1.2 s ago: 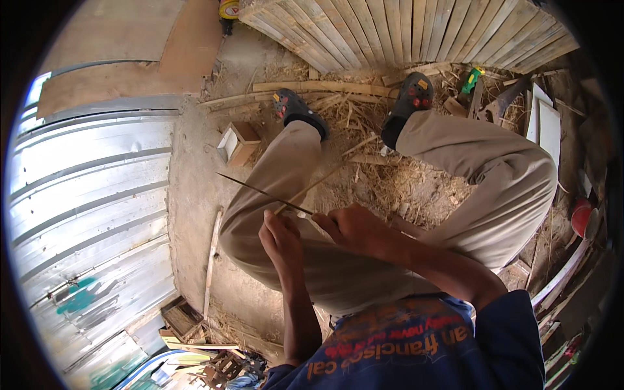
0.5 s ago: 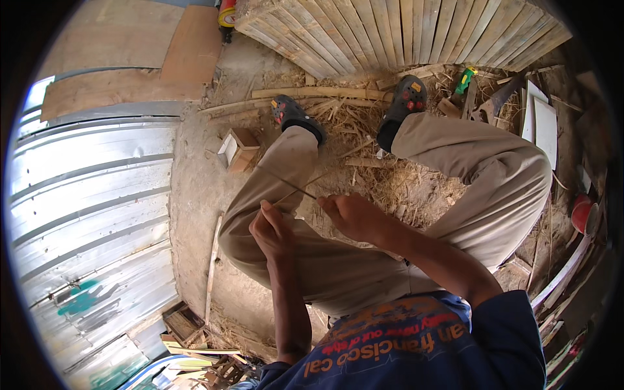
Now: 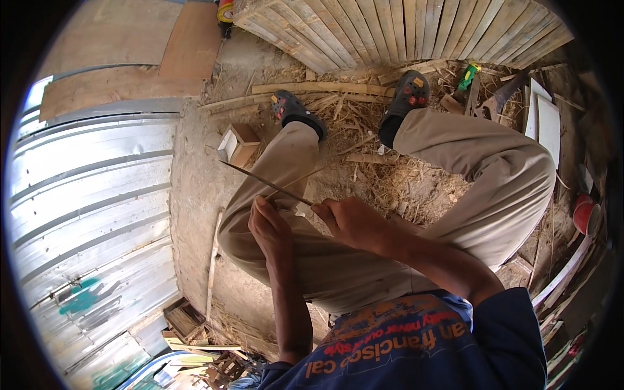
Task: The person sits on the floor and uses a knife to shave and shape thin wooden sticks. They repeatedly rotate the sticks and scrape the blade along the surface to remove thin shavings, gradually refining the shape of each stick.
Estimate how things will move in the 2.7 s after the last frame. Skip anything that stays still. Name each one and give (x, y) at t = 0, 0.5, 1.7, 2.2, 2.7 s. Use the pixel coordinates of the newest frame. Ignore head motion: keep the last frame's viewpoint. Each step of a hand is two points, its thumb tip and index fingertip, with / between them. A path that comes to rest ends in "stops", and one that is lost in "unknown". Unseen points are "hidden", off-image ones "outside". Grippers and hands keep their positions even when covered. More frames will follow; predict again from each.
long thin-bladed knife: (278, 188) (279, 196) (294, 179) (286, 202) (287, 203)
thin wooden stick: (297, 179) (304, 183) (307, 190) (326, 194) (320, 187)
left hand: (260, 198)/(274, 206) (269, 203)/(279, 213) (282, 207)/(280, 211) (304, 228)/(302, 233) (291, 220)/(291, 219)
right hand: (318, 209)/(328, 218) (315, 211)/(323, 220) (334, 196)/(339, 189) (331, 218)/(339, 214) (343, 214)/(346, 212)

